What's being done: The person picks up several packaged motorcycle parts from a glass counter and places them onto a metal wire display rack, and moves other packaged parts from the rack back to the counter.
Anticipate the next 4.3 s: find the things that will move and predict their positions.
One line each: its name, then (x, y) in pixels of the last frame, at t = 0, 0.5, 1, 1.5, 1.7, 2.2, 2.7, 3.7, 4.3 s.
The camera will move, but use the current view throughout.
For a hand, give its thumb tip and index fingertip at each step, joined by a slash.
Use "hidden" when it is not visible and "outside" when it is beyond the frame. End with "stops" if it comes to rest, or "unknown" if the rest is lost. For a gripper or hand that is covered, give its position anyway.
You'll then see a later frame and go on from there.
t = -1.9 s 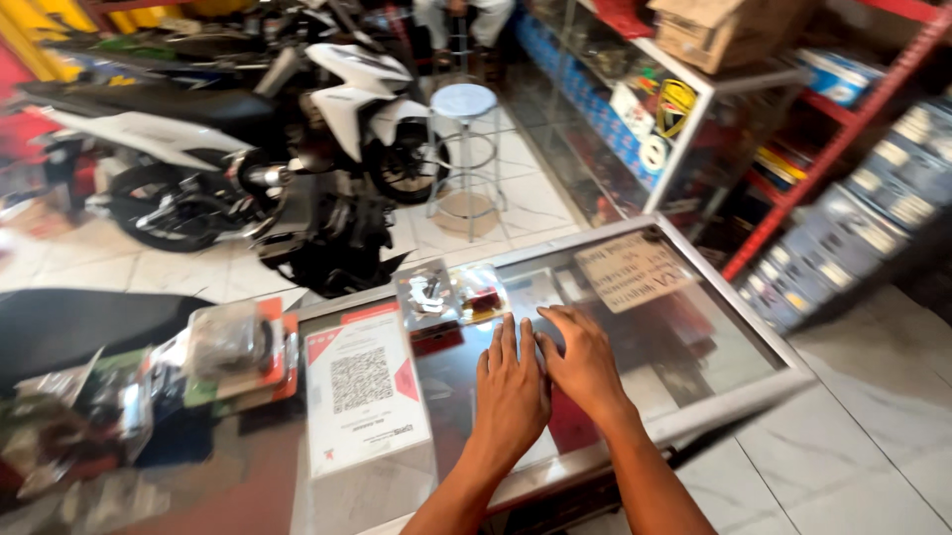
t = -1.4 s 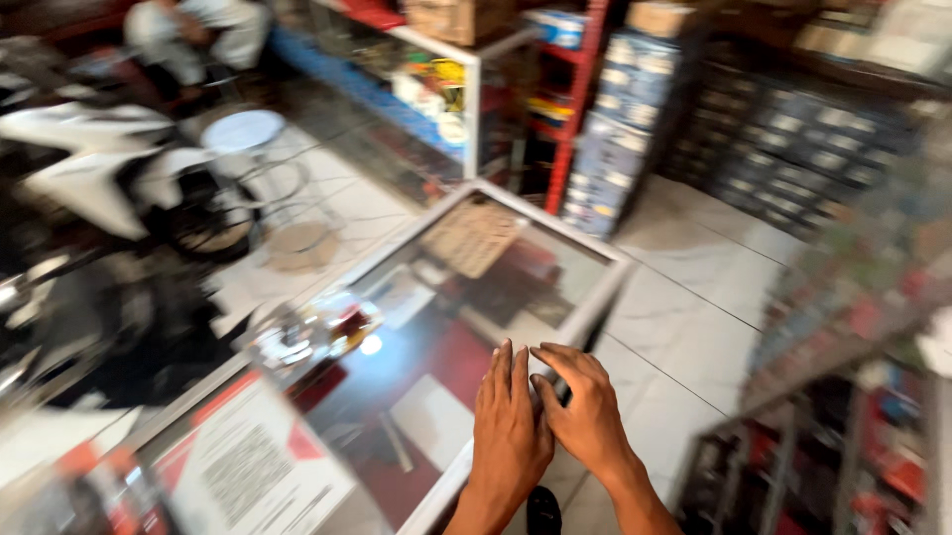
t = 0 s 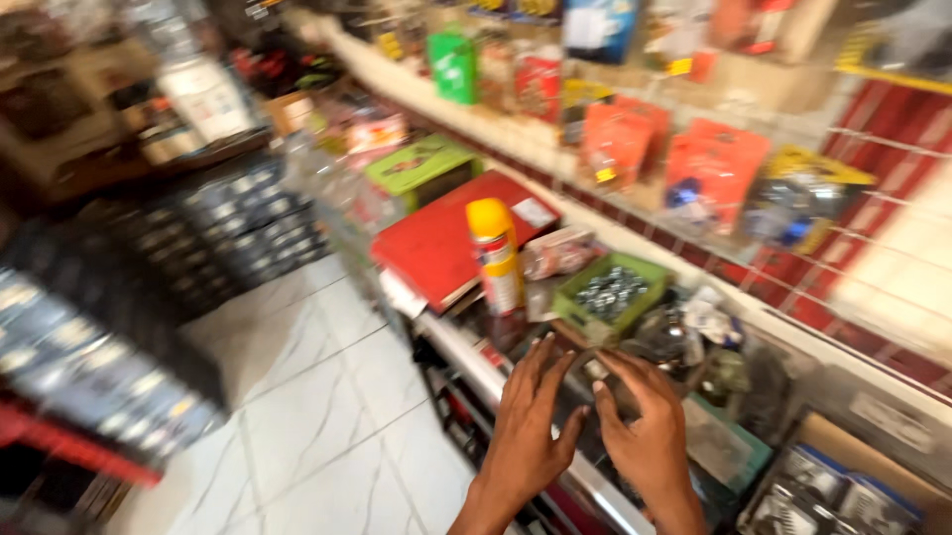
yellow-black Panom blister pack with blue part: (796, 201) (796, 201) (825, 183) (832, 190) (833, 195) (829, 215) (811, 241) (753, 282) (600, 335)
left hand: (584, 415)/(568, 353) (703, 308)/(706, 252) (823, 160)/(821, 149) (839, 165)/(833, 152) (843, 161)/(819, 126) (842, 159)/(807, 117) (831, 161)/(832, 155) (730, 272)/(735, 249) (595, 341)/(585, 321)
right hand: (597, 383)/(601, 350) (723, 293)/(743, 273) (788, 201)/(886, 181) (810, 200)/(848, 200) (801, 202)/(831, 195) (799, 219)/(829, 198) (778, 242)/(814, 213) (743, 294)/(772, 266) (614, 356)/(614, 337)

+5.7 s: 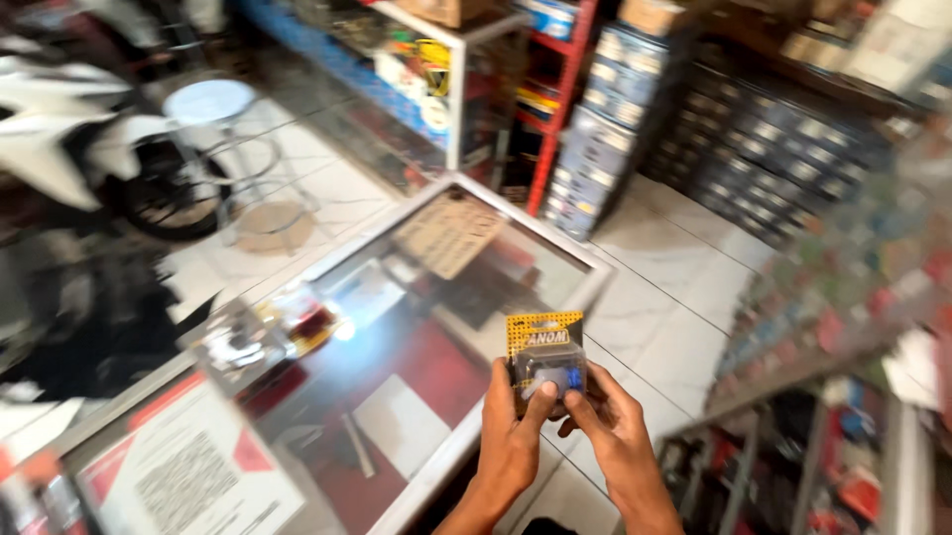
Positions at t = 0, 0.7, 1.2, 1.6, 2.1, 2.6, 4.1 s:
yellow-black Panom blister pack with blue part: (546, 355) (402, 301) (299, 259) (281, 295) (273, 305) (269, 312) hidden
left hand: (548, 382)/(538, 373) (412, 318)/(370, 312) (302, 301)/(250, 274) (271, 338)/(233, 314) (269, 348)/(239, 325) (274, 349)/(252, 317) (795, 420)/(821, 391)
right hand: (568, 393)/(562, 361) (430, 325)/(421, 295) (325, 260)/(318, 258) (294, 291)/(302, 288) (290, 295)/(299, 297) (319, 306)/(326, 270) (819, 430)/(853, 397)

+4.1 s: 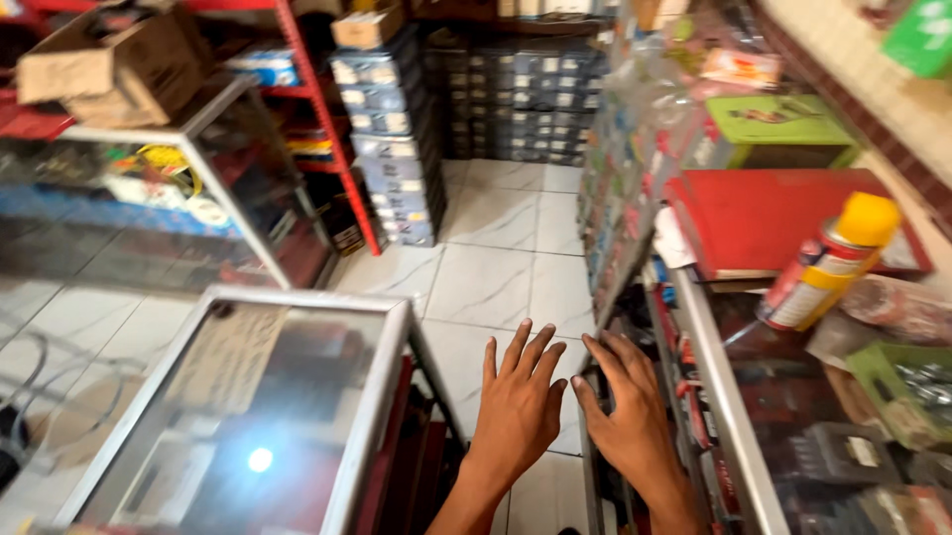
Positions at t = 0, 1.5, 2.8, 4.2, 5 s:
orange blister pack with blue part: hidden outside outside outside (812, 286)
left hand: (554, 385)/(560, 348) outside outside outside (795, 305)/(789, 298)
right hand: (576, 382)/(588, 337) outside outside outside (804, 339)/(842, 312)

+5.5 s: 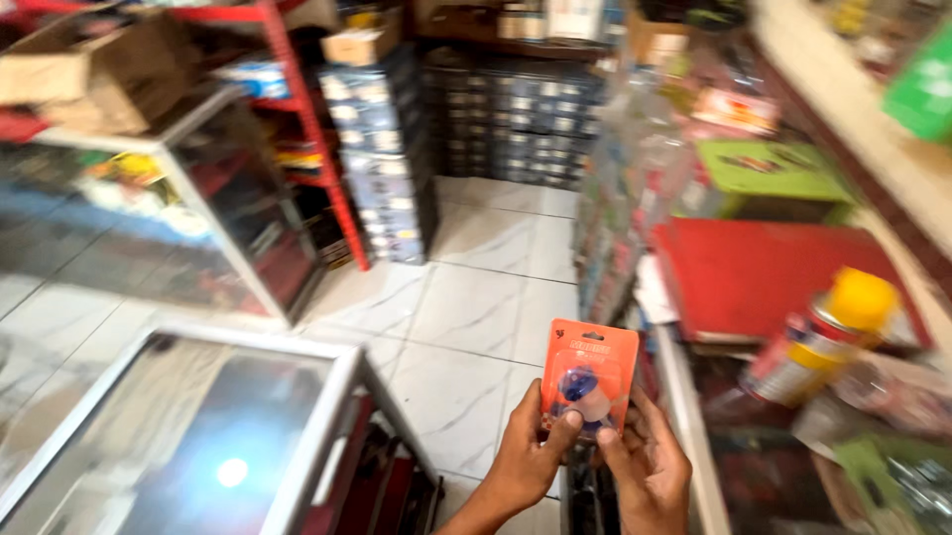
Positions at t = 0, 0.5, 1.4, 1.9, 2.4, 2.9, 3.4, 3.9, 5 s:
orange blister pack with blue part: (588, 380) (341, 455) outside outside outside outside outside outside hidden
left hand: (578, 411)/(574, 400) (342, 485)/(351, 466) outside outside outside outside outside outside (576, 430)/(571, 385)
right hand: (604, 430)/(626, 382) (377, 494)/(403, 425) outside (42, 525)/(67, 486) outside/(34, 481) outside/(30, 504) outside/(22, 497) outside/(109, 518) (612, 414)/(621, 386)

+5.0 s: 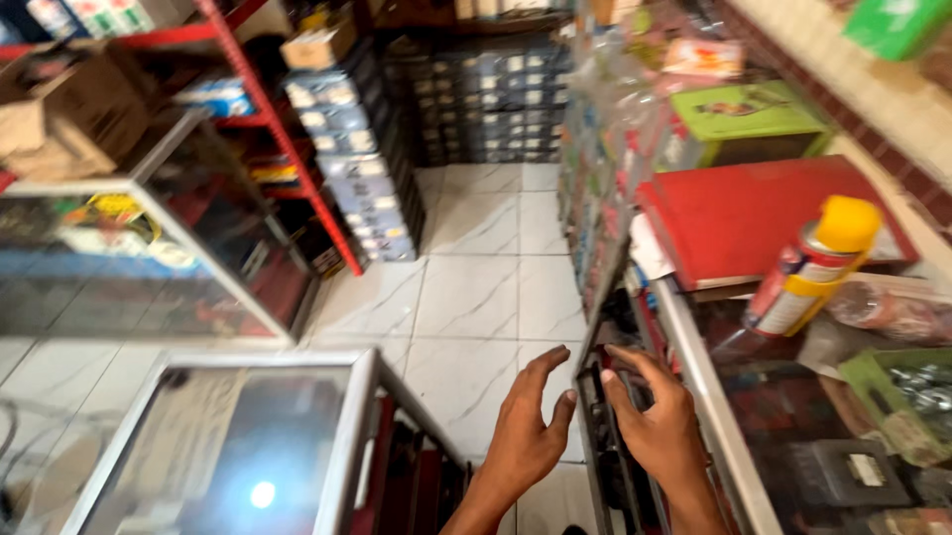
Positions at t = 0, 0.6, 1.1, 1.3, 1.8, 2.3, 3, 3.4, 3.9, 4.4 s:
orange blister pack with blue part: hidden hidden outside outside outside outside outside outside outside (788, 280)
left hand: (573, 395)/(563, 351) (726, 331)/(731, 293) (895, 289)/(920, 255) outside outside outside outside outside outside (768, 310)/(769, 287)
right hand: (606, 373)/(613, 346) (747, 328)/(761, 311) (924, 303)/outside outside outside outside outside outside outside (790, 330)/(809, 306)

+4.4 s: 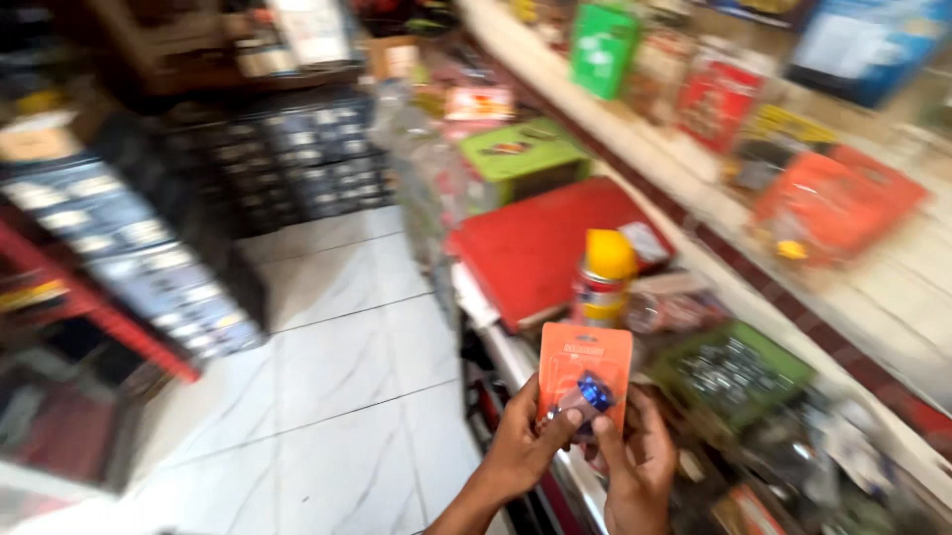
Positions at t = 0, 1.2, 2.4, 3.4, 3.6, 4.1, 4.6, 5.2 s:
orange blister pack with blue part: (583, 382) outside outside outside outside outside outside hidden
left hand: (575, 413)/(575, 377) outside unknown
right hand: (601, 420)/(613, 385) outside outside outside outside outside outside (407, 456)/(414, 410)

